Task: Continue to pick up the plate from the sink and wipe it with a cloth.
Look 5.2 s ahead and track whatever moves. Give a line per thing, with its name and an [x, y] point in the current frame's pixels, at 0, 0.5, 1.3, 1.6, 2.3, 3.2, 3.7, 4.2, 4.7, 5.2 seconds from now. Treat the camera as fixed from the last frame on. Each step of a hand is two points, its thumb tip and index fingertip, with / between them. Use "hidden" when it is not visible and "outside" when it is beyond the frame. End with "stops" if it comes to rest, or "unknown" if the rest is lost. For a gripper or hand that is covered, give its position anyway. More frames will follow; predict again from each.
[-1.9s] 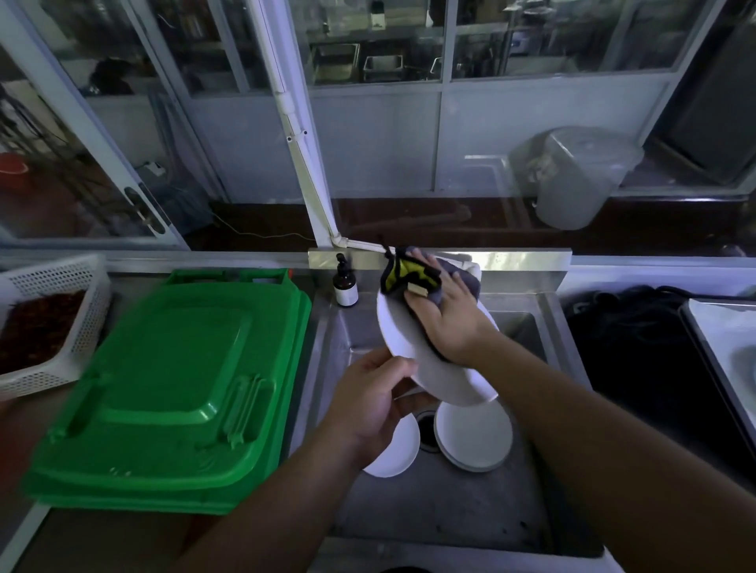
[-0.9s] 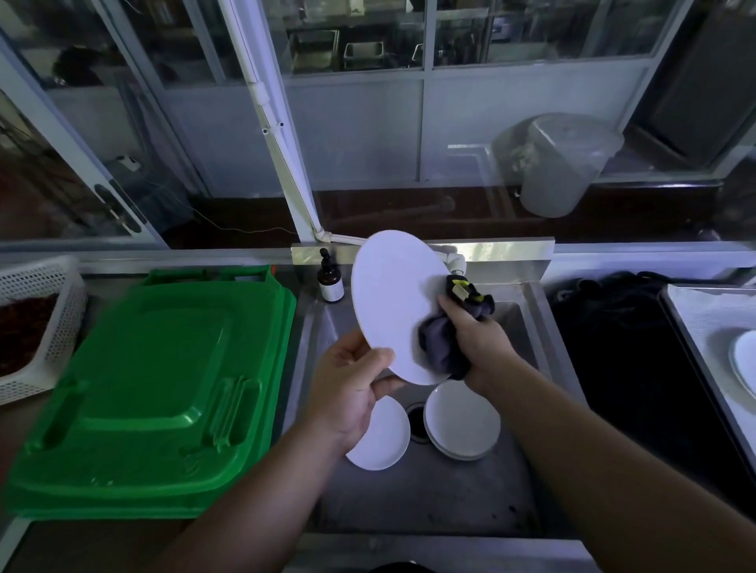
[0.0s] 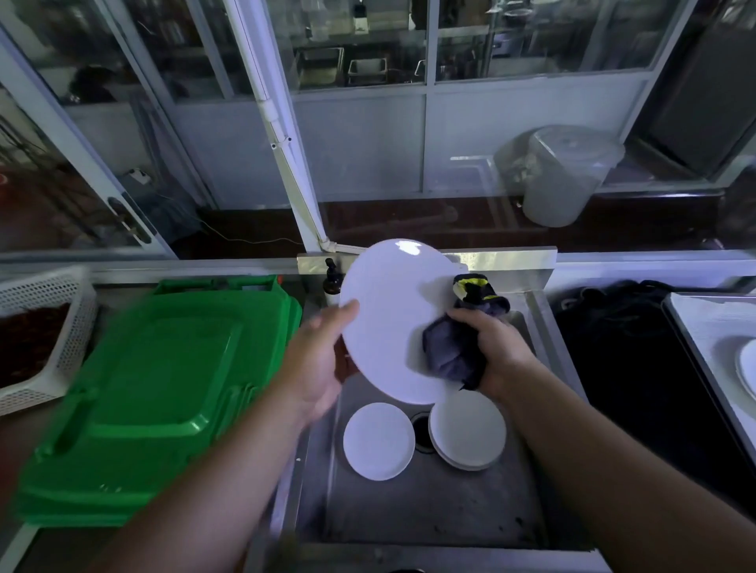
white plate: [405, 320] [402, 308] [399, 309] [401, 329] [403, 324] [424, 320] [408, 344] [376, 336] [403, 341] [404, 307]
dark grey and yellow cloth: [461, 336] [442, 344] [443, 343] [453, 354] [448, 358] [465, 352] [459, 373] [500, 341] [482, 330] [462, 342]
left hand: [368, 308]/[374, 304] [356, 298]/[364, 328] [354, 308]/[360, 334] [371, 321]/[377, 336] [378, 331]/[384, 344] [393, 339]/[366, 288] [378, 374]/[404, 369] [352, 323]/[350, 327] [358, 309]/[367, 310] [378, 302]/[384, 302]
right hand: [444, 310]/[445, 314] [437, 321]/[434, 326] [431, 321]/[427, 324] [440, 329]/[439, 331] [437, 333]/[432, 335] [461, 330]/[464, 336] [448, 343]/[444, 350] [528, 319]/[528, 326] [478, 303]/[454, 308] [462, 311]/[437, 315]

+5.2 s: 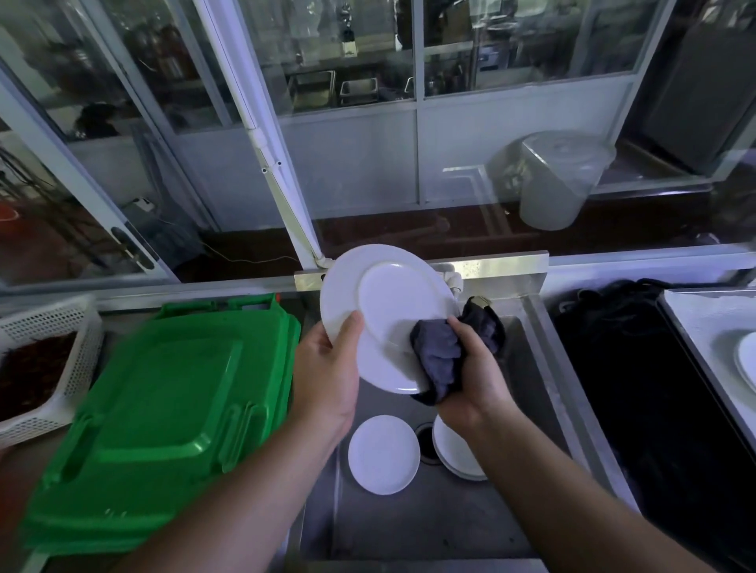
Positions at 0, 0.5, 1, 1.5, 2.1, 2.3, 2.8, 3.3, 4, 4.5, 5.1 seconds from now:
white plate: [389, 319] [396, 324] [396, 333] [399, 310] [400, 311] [401, 313] [396, 321] [399, 332] [392, 327] [397, 317] [416, 360]
dark grey and yellow cloth: [449, 350] [465, 331] [465, 348] [451, 346] [464, 335] [457, 346] [464, 336] [467, 345] [447, 357] [433, 345] [434, 315]
left hand: [361, 315]/[368, 314] [358, 320]/[365, 306] [363, 324]/[367, 315] [376, 321]/[384, 309] [365, 306]/[375, 295] [381, 327]/[387, 311] [362, 297]/[372, 294] [353, 302]/[368, 302] [379, 345]/[374, 318] [397, 345]/[400, 325] [414, 380]/[415, 363]
right hand: [447, 320]/[423, 325] [458, 303]/[433, 309] [453, 321]/[429, 324] [449, 315]/[431, 316] [463, 303]/[437, 309] [460, 313]/[433, 312] [459, 306]/[431, 309] [457, 315]/[431, 319] [442, 327]/[428, 333] [427, 336]/[421, 326] [430, 299]/[430, 321]

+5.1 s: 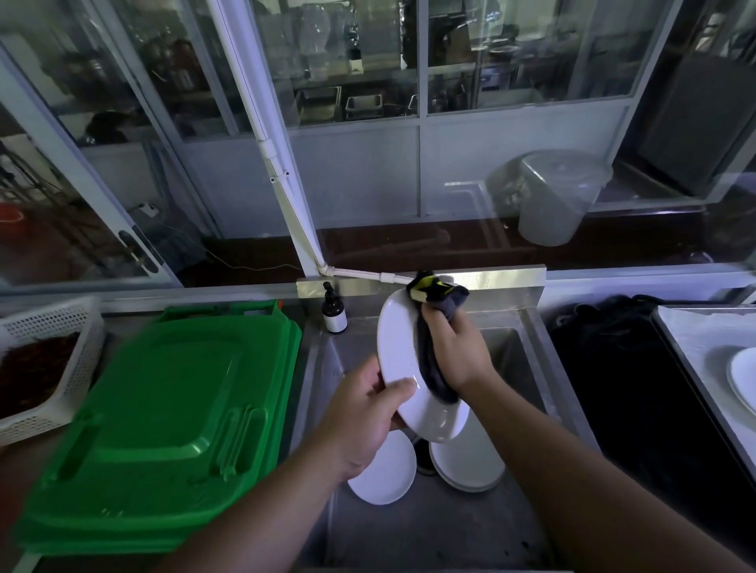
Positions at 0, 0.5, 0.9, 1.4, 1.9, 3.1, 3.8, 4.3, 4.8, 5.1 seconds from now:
white plate: [416, 364] [428, 347] [433, 351] [450, 361] [464, 373] outside hidden hidden outside outside
dark grey and yellow cloth: [435, 321] [470, 355] [516, 359] [530, 371] [567, 398] hidden hidden hidden hidden outside
left hand: [414, 384]/[415, 367] [410, 400]/[435, 391] [393, 398]/[442, 369] [379, 375]/[391, 374] [391, 374]/[403, 370] outside unknown
right hand: [431, 306]/[430, 328] [457, 307]/[442, 331] [485, 334]/[462, 340] [506, 354]/[479, 345] [542, 359]/[516, 367] unknown

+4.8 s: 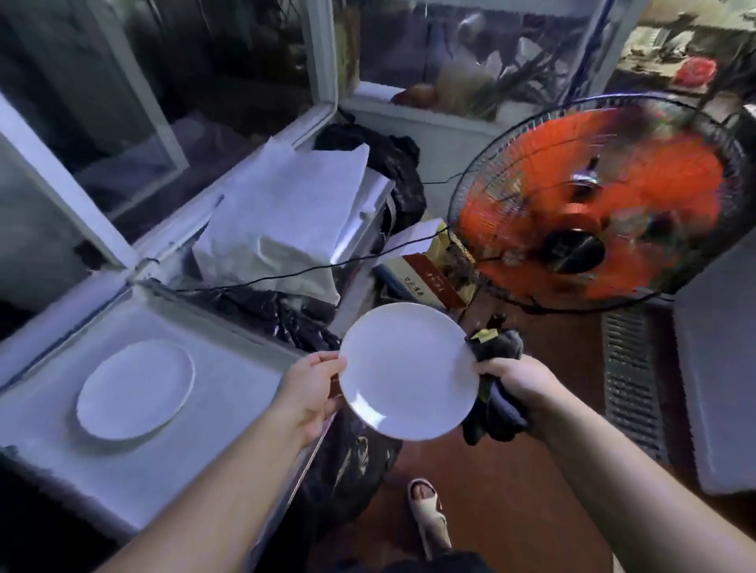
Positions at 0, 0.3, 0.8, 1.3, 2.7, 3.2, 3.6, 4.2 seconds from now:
white plate: [409, 371] [360, 336] [245, 380] [180, 393] [133, 384] stops
dark grey and yellow cloth: [494, 388] [430, 304] [293, 318] [232, 339] [198, 323] [199, 344] [205, 397] outside
left hand: [344, 366]/[346, 360] [304, 348]/[306, 343] [190, 426]/[189, 424] [124, 441]/[121, 439] [85, 435]/[98, 428] [98, 464]/[105, 464] [170, 519]/[162, 524] outside
right hand: [473, 372]/[477, 374] [409, 310]/[417, 310] [277, 338]/[289, 330] [215, 346]/[223, 339] [193, 324]/[204, 322] [195, 346]/[206, 342] [214, 390]/[221, 392] outside

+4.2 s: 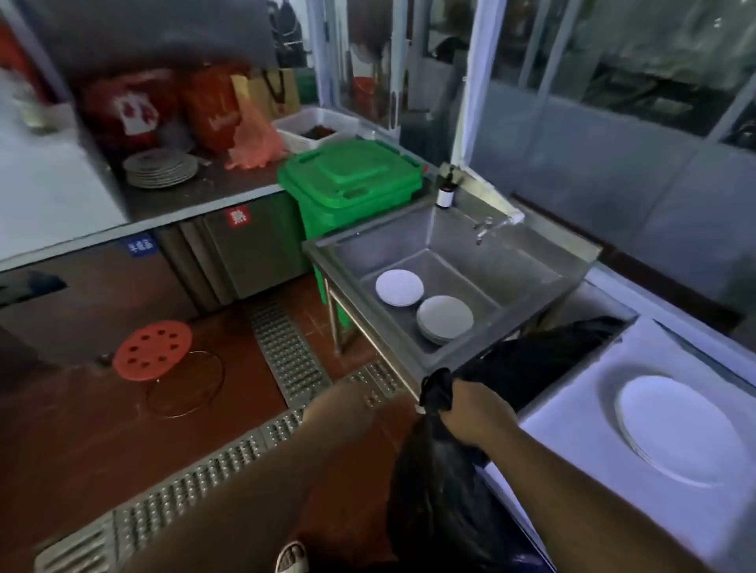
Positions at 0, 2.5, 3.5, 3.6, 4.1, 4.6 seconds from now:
dark grey and yellow cloth: [438, 395] [396, 264] [401, 307] [402, 307] [402, 305] [408, 288]
white plate: [399, 287] [399, 287] [399, 287] [400, 286] [398, 286] [383, 266]
left hand: [366, 411]/[365, 411] [363, 244]/[363, 246] [377, 287]/[377, 288] [378, 288]/[377, 288] [378, 286]/[378, 288] [374, 265]/[378, 266]
right hand: [444, 407]/[453, 405] [393, 265]/[397, 268] [400, 310]/[400, 308] [400, 309]/[400, 308] [400, 307]/[400, 306] [404, 289]/[403, 289]

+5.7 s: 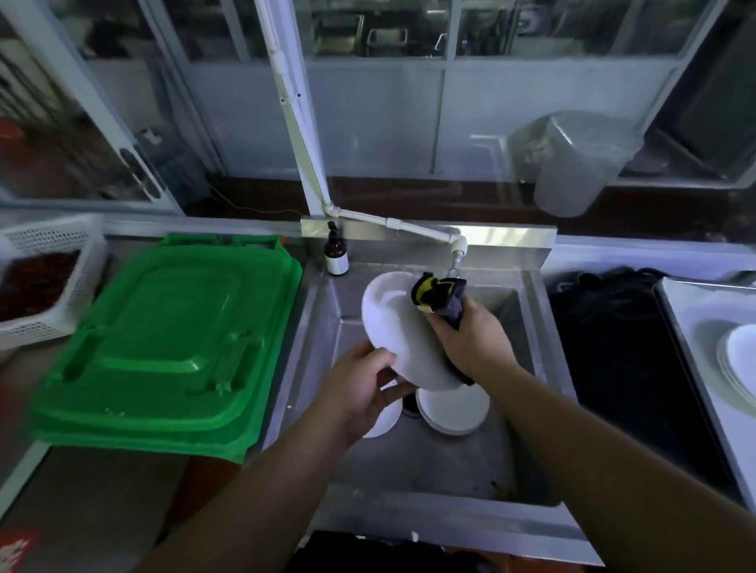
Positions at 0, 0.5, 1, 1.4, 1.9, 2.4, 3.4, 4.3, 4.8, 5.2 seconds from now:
dark grey and yellow cloth: [441, 305] [420, 317] [398, 258] [373, 296] [375, 245] [421, 262] [429, 291] [418, 293] [397, 315] [425, 302]
white plate: [410, 332] [413, 294] [384, 307] [366, 269] [380, 299] [380, 293] [375, 269] [364, 278] [380, 256] [373, 279]
left hand: [395, 363]/[407, 353] [399, 342]/[414, 322] [369, 340]/[382, 323] [345, 323]/[359, 301] [350, 329]/[369, 316] [338, 329]/[356, 307] [331, 283]/[341, 270] [297, 234]/[322, 247] [342, 285]/[353, 265] [314, 229]/[336, 248]
right hand: [428, 306]/[441, 304] [415, 314]/[406, 304] [386, 254]/[392, 225] [364, 291]/[362, 285] [364, 244]/[371, 208] [399, 234]/[411, 244] [420, 262]/[419, 273] [406, 264]/[405, 269] [403, 279]/[387, 283] [412, 273]/[410, 277]

